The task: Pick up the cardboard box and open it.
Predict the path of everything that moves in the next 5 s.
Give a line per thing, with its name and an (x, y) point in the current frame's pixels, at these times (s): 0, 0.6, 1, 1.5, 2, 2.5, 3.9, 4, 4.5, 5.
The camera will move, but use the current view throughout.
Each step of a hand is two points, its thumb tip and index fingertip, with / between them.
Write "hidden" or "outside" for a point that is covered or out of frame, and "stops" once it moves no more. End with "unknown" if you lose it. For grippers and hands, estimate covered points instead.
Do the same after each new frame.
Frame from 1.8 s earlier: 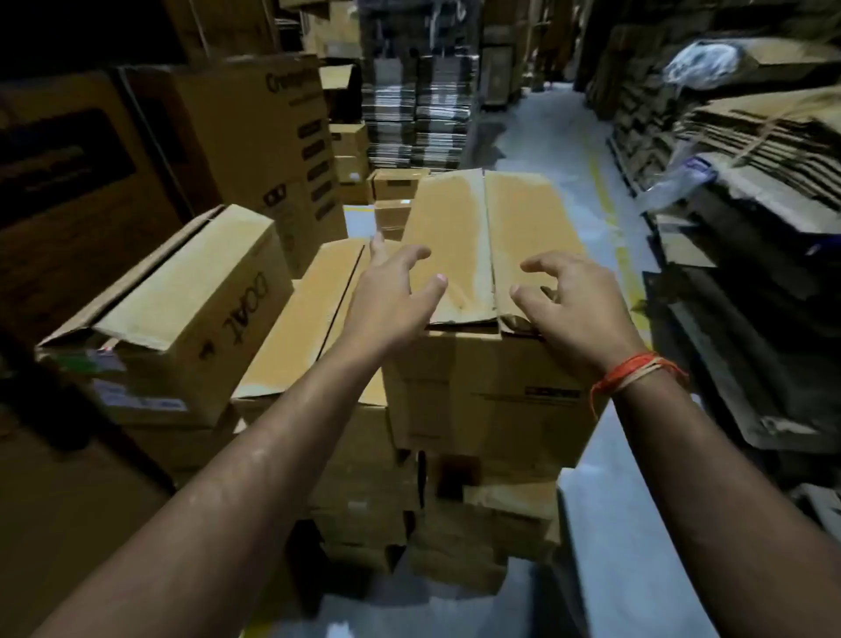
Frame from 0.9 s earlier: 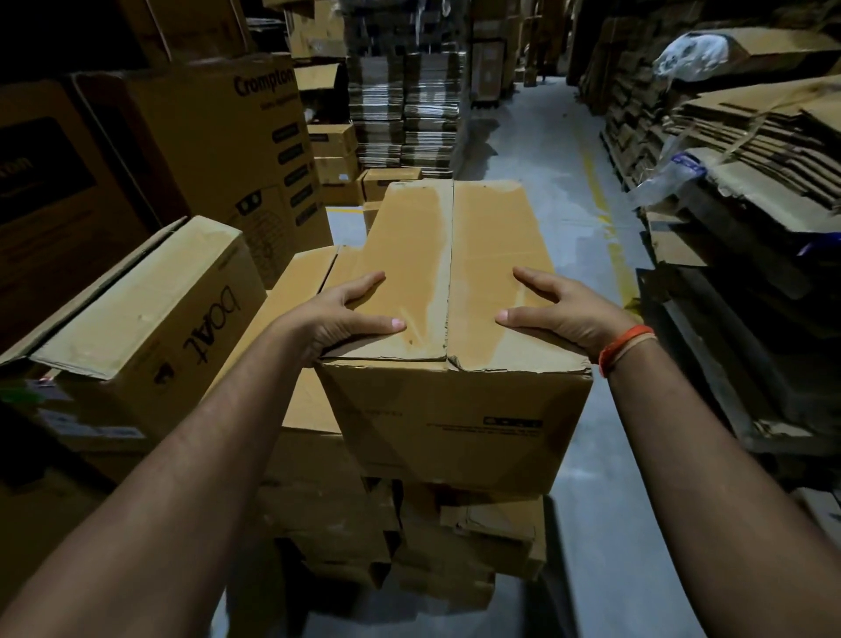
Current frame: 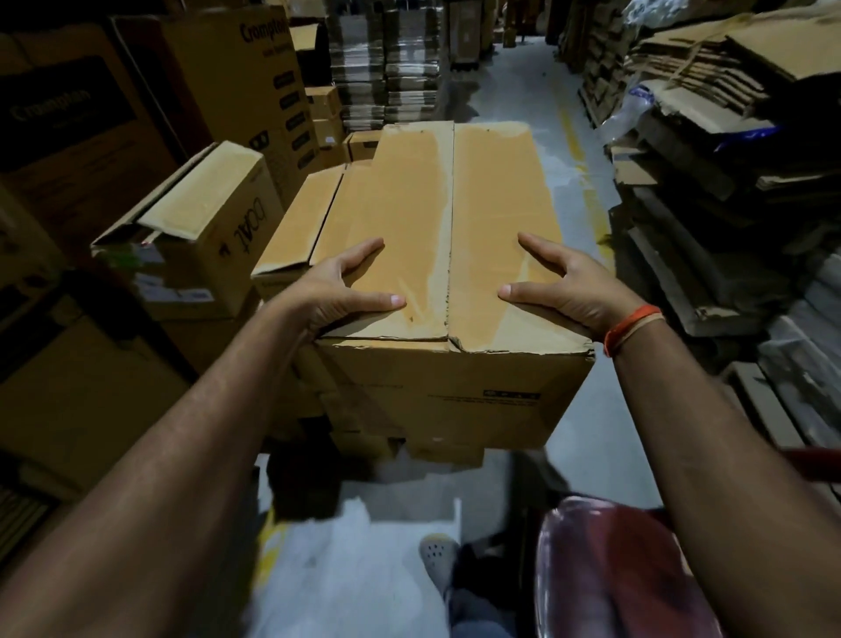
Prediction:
Crompton ceiling fan cardboard box: (455, 283) (401, 428) (334, 510) (180, 543) (214, 495) (293, 543) (329, 567) stops
left hand: (402, 300)/(387, 237) (324, 481)/(316, 374) (260, 580)/(257, 473) outside/(87, 572) (253, 545)/(179, 554) (337, 580)/(282, 595) (378, 601)/(323, 626) (382, 598)/(327, 617) (366, 588)/outside (364, 592)/outside
right hand: (504, 293)/(519, 238) (466, 476)/(496, 369) (388, 545)/(413, 439) (246, 549)/(246, 464) (287, 476)/(250, 446) (347, 522)/(312, 501) (383, 545)/(349, 524) (384, 548)/(349, 523) (364, 542)/(338, 510) (368, 544)/(336, 517)

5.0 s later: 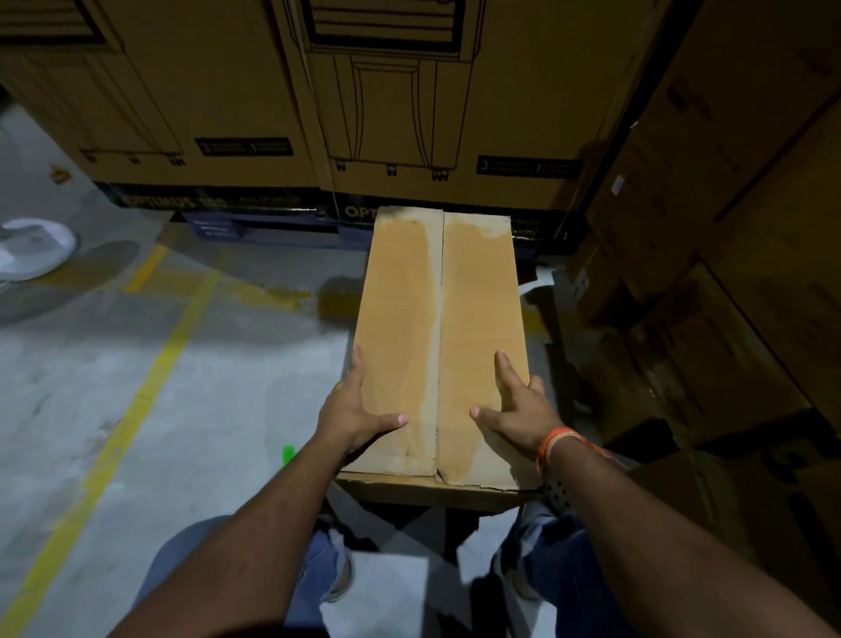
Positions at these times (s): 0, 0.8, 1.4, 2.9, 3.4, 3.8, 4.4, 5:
Crompton ceiling fan cardboard box: (440, 353) (434, 343) (483, 363) (406, 342) (404, 358) (401, 356) (427, 355) (473, 356)
left hand: (412, 416)/(352, 344) (437, 382)/(388, 319) (464, 407)/(404, 376) (392, 337)/(393, 327) (448, 365)/(423, 305) (446, 403)/(446, 338) (421, 429)/(436, 384) (423, 399)/(421, 372)
right hand: (475, 408)/(503, 349) (439, 362)/(455, 321) (532, 409)/(556, 357) (381, 459)/(397, 349) (435, 437)/(442, 342) (432, 432)/(438, 337) (545, 425)/(539, 366) (507, 447)/(500, 389)

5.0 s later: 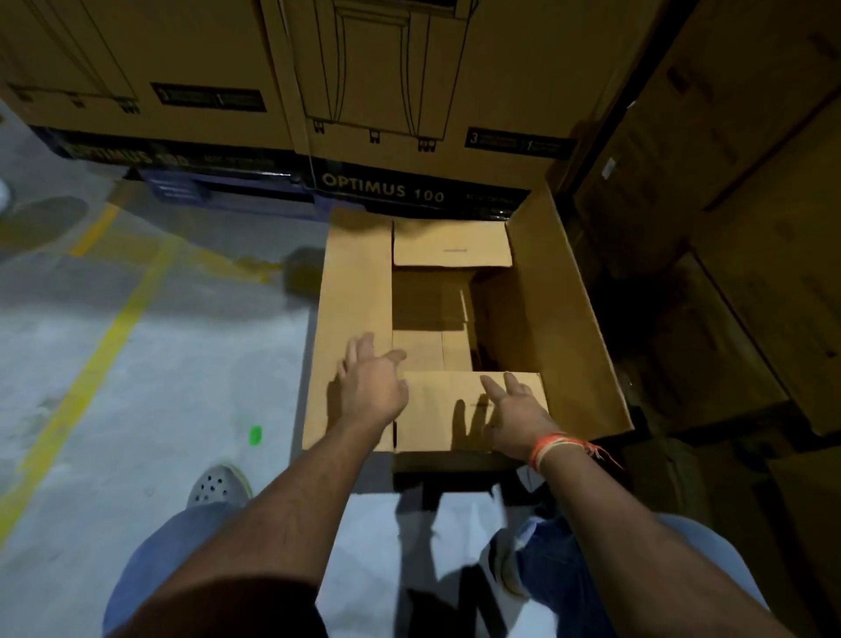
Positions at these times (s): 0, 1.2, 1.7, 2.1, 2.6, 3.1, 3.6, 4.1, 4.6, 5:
Crompton ceiling fan cardboard box: (453, 335) (418, 342) (412, 371) (415, 367) (409, 390) (409, 390) (415, 368) (412, 387) (418, 395) (434, 366)
left hand: (403, 380)/(402, 351) (274, 389)/(296, 354) (370, 451)/(362, 380) (341, 473)/(353, 474) (386, 435)/(382, 431) (372, 303)/(378, 318) (364, 286)/(359, 237) (348, 299)/(356, 252) (334, 388)/(338, 347) (319, 324)/(333, 281)
right hand: (489, 431)/(484, 372) (440, 415)/(453, 367) (445, 486)/(438, 413) (455, 481)/(464, 430) (423, 436)/(433, 422) (473, 307)/(447, 320) (436, 273)/(438, 229) (456, 312)/(450, 262) (463, 402)/(442, 370) (375, 468)/(383, 445)

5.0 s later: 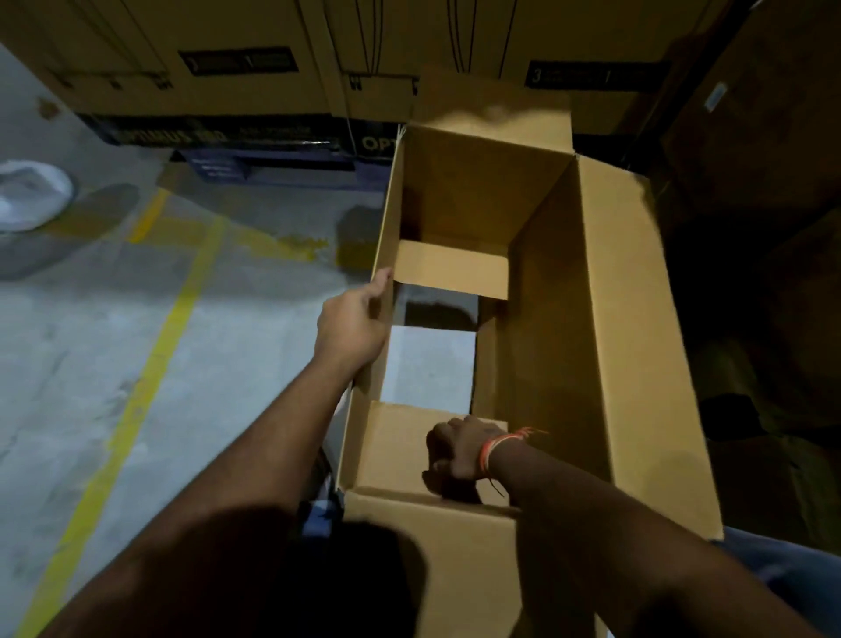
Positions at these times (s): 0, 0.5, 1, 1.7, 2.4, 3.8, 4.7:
Crompton ceiling fan cardboard box: (493, 349) (501, 325) (494, 300) (453, 302) (448, 297) (472, 313) (424, 378)
left hand: (371, 316)/(384, 266) (361, 295)/(374, 231) (349, 276)/(364, 214) (365, 360)/(319, 324) (327, 464)/(320, 467) (482, 396)/(489, 327) (327, 437)/(337, 396)
right hand: (436, 468)/(442, 439) (446, 363)/(455, 318) (434, 325)/(438, 294) (591, 366)/(591, 324) (649, 391)/(656, 368) (474, 608)/(487, 482) (513, 434)/(508, 418)

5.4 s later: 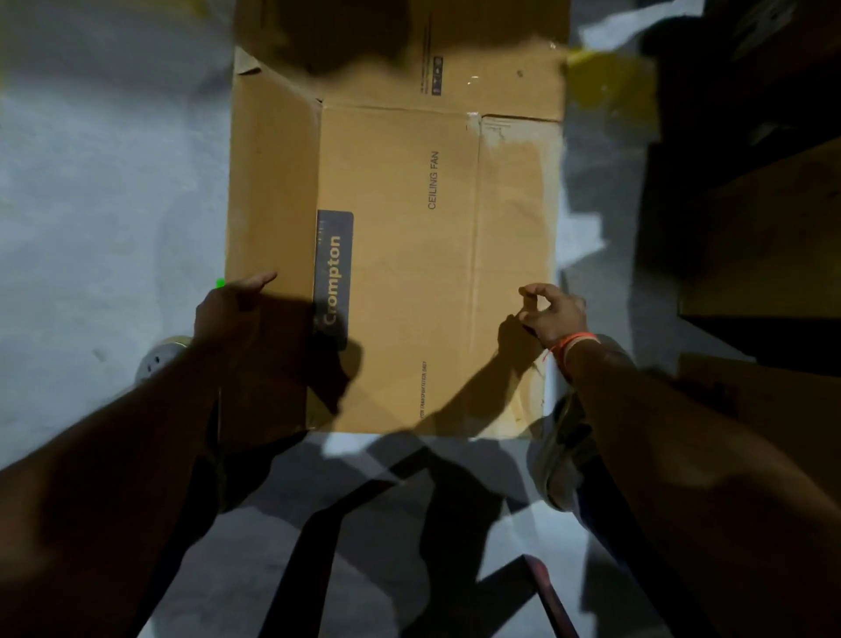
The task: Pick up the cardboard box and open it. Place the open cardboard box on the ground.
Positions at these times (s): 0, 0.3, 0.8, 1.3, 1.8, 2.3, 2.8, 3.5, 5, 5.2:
Crompton ceiling fan cardboard box: (394, 230) (398, 228) (274, 185) outside outside outside stops
left hand: (245, 317)/(269, 273) (248, 317)/(272, 271) outside outside outside outside unknown
right hand: (522, 318)/(522, 292) (526, 324)/(519, 301) (414, 241)/(397, 213) outside outside outside outside unknown

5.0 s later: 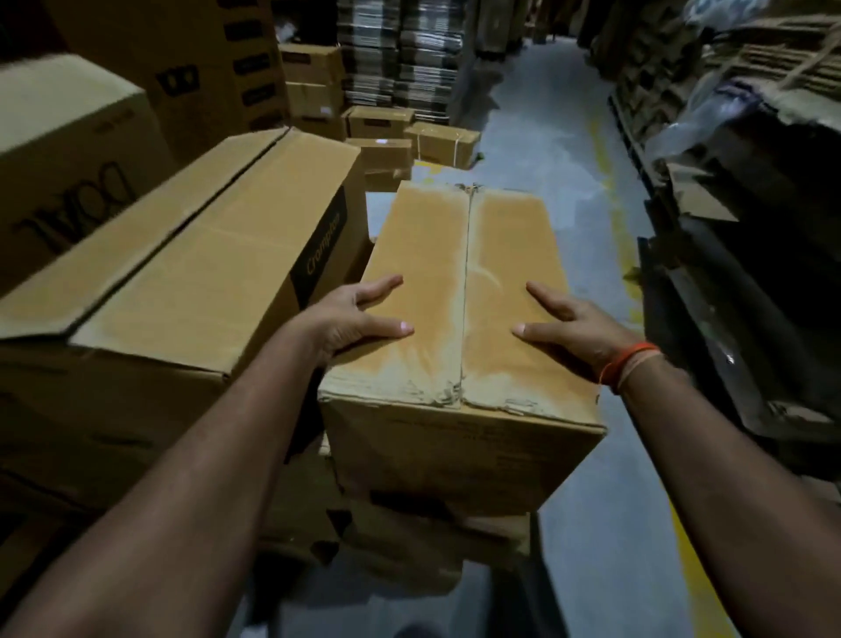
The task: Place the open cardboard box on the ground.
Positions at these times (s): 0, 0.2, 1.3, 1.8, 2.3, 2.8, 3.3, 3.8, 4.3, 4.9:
boAt cardboard box with worn seam: (464, 345) (476, 399) hidden outside outside outside outside outside outside outside
left hand: (415, 334)/(406, 282) (408, 396)/(403, 313) unknown
right hand: (513, 332)/(526, 287) (551, 394)/(567, 323) unknown

